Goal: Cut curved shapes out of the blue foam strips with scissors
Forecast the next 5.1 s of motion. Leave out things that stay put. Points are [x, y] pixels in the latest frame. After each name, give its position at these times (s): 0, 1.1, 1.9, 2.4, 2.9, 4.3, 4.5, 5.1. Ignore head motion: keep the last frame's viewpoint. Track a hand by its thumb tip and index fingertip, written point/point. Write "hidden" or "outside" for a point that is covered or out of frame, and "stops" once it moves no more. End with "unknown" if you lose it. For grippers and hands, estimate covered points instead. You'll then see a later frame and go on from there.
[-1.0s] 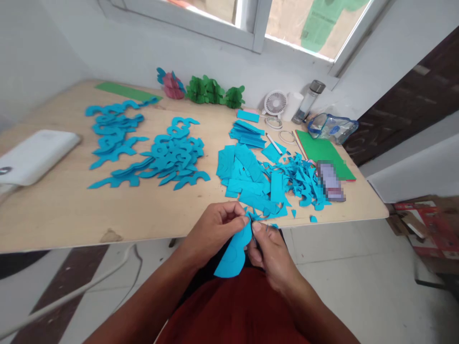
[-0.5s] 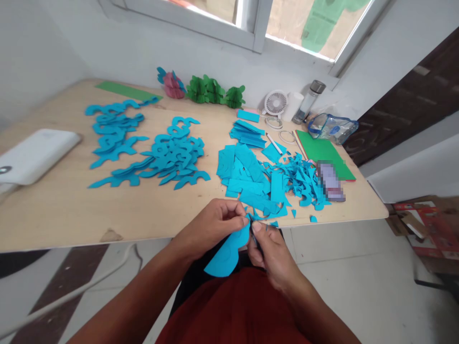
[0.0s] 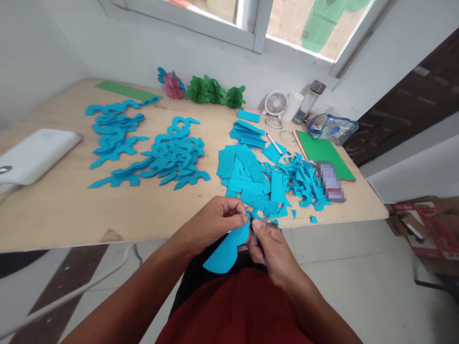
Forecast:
blue foam piece with curved cuts: [227, 250] [249, 200] [243, 200] [243, 206] [246, 215] [248, 240] [245, 240] [241, 250]
small blue-handled scissors: [255, 237] [268, 214] [260, 233] [263, 237] [265, 247] [265, 271] [264, 273] [261, 284]
left hand: [251, 220]/[243, 229] [243, 194]/[237, 198] [252, 205]/[248, 212] [256, 211]/[248, 221] [261, 220]/[253, 227] [262, 247]/[257, 249] [261, 250]/[255, 248] [254, 262]/[252, 266]
right hand: [254, 219]/[257, 252] [251, 214]/[254, 220] [258, 213]/[247, 227] [260, 217]/[251, 231] [262, 225]/[253, 240] [264, 249]/[256, 272] [263, 252]/[255, 273] [259, 265]/[252, 286]

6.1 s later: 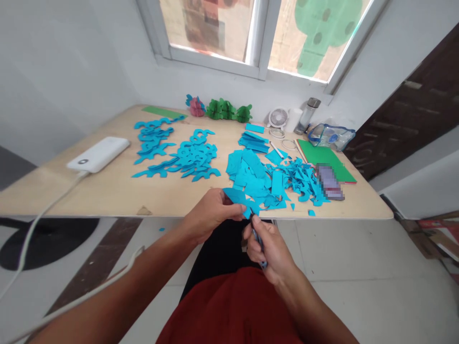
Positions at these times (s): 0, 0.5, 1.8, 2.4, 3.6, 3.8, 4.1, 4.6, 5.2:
blue foam piece with curved cuts: [242, 200] [247, 195] [251, 187] [252, 188] [252, 189] [252, 190] stops
small blue-handled scissors: [257, 237] [259, 233] [257, 219] [257, 219] [254, 221] stops
left hand: [250, 209]/[249, 211] [255, 205]/[254, 205] [252, 197]/[245, 201] [253, 199]/[244, 203] [248, 197]/[244, 203] stops
right hand: [254, 216]/[246, 237] [257, 211]/[249, 230] [258, 201]/[247, 216] [256, 199]/[245, 216] [252, 202]/[244, 220] [252, 202]/[243, 220] [253, 201]/[243, 218] [251, 202]/[242, 219] [250, 204]/[242, 222]

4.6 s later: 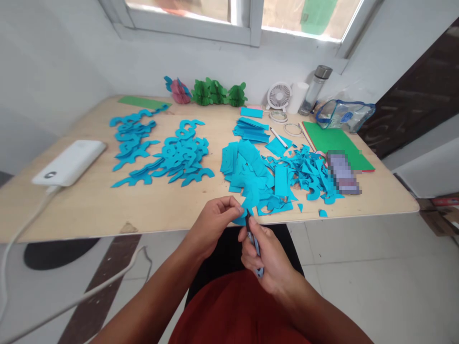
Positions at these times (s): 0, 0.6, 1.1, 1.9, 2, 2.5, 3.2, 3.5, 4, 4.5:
blue foam piece with curved cuts: [250, 200] [252, 203] [252, 204] [253, 206] [253, 205] [254, 209] [255, 208] [256, 207] [255, 195] [275, 191]
small blue-handled scissors: [253, 239] [254, 240] [253, 242] [252, 242] [252, 242] [251, 242] [251, 243] [252, 239] [265, 224] [288, 196]
left hand: [245, 211]/[240, 219] [245, 213]/[240, 220] [243, 213]/[239, 219] [241, 213]/[237, 220] [241, 213]/[237, 220] [244, 216]/[240, 222] [244, 215]/[240, 221] [245, 212]/[240, 220] [252, 205]/[248, 210] [257, 196]/[254, 199]
right hand: [250, 216]/[241, 238] [250, 218]/[241, 240] [247, 219]/[240, 240] [249, 218]/[239, 240] [248, 218]/[239, 240] [246, 218]/[240, 241] [246, 217]/[240, 241] [248, 215]/[241, 239] [263, 204]/[252, 221] [275, 192]/[281, 205]

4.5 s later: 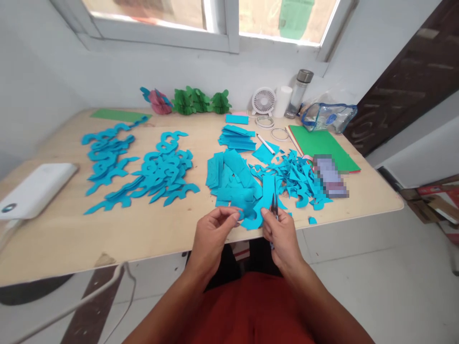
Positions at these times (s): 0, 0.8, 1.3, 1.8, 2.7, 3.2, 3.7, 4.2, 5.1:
blue foam piece with curved cuts: [261, 205] [266, 198] [260, 217] [250, 220] [234, 215] [236, 213] stops
small blue-handled scissors: [275, 210] [282, 203] [292, 219] [276, 220] [247, 222] stops
left hand: [242, 214]/[240, 217] [259, 214]/[255, 217] [245, 215]/[239, 214] [242, 218]/[239, 217] [236, 219]/[234, 217] [239, 218]/[234, 217] [238, 222]/[232, 218] [237, 220]/[232, 217] [234, 215]/[229, 215]
right hand: [261, 208]/[269, 219] [268, 201]/[276, 214] [291, 199]/[277, 205] [253, 226]/[249, 243] [244, 228]/[239, 235] [244, 225]/[239, 230] [244, 226]/[240, 235] [244, 225]/[241, 233] [242, 223]/[244, 237]

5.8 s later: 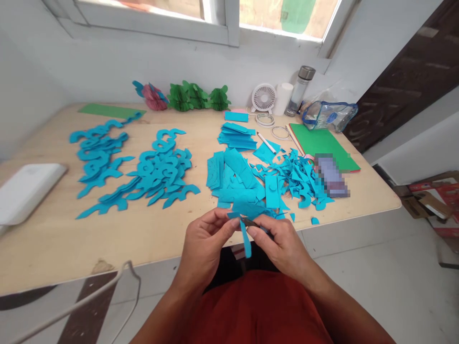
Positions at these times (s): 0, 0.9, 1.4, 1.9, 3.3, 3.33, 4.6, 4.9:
blue foam piece with curved cuts: [245, 213] [246, 211] [247, 210] [253, 211] [239, 199] [239, 200] [251, 204] [251, 204]
small blue-handled scissors: [252, 224] [271, 209] [277, 217] [279, 212] [256, 227] [257, 227] [252, 228] [252, 227]
left hand: [242, 219]/[237, 222] [240, 215]/[231, 217] [241, 215]/[231, 218] [244, 219]/[236, 209] [234, 210]/[229, 212] [234, 210]/[228, 210] [239, 209]/[243, 205] [239, 209]/[243, 205]
right hand: [248, 229]/[247, 240] [264, 214]/[257, 215] [272, 208]/[261, 208] [261, 206]/[273, 218] [251, 212]/[242, 221] [253, 211]/[242, 222] [249, 217]/[242, 234] [249, 216]/[241, 234]

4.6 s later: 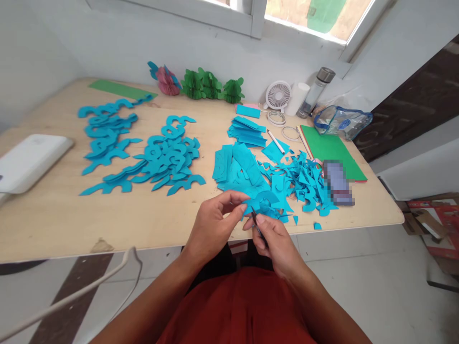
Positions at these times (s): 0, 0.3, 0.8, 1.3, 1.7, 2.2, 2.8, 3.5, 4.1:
blue foam piece with curved cuts: [261, 203] [261, 202] [261, 203] [261, 202] [260, 202] [256, 204] [254, 207] [254, 196] [257, 198]
left hand: [248, 207]/[252, 202] [248, 207]/[252, 203] [248, 207]/[252, 203] [248, 206]/[251, 201] [247, 206]/[250, 201] [245, 208]/[248, 202] [245, 213]/[243, 218] [250, 203]/[245, 203] [252, 204]/[248, 206]
right hand: [257, 215]/[247, 232] [257, 215]/[246, 232] [257, 215]/[247, 232] [257, 214]/[247, 230] [256, 214]/[247, 231] [254, 217]/[247, 232] [256, 221]/[258, 236] [257, 216]/[251, 230] [259, 214]/[251, 231]

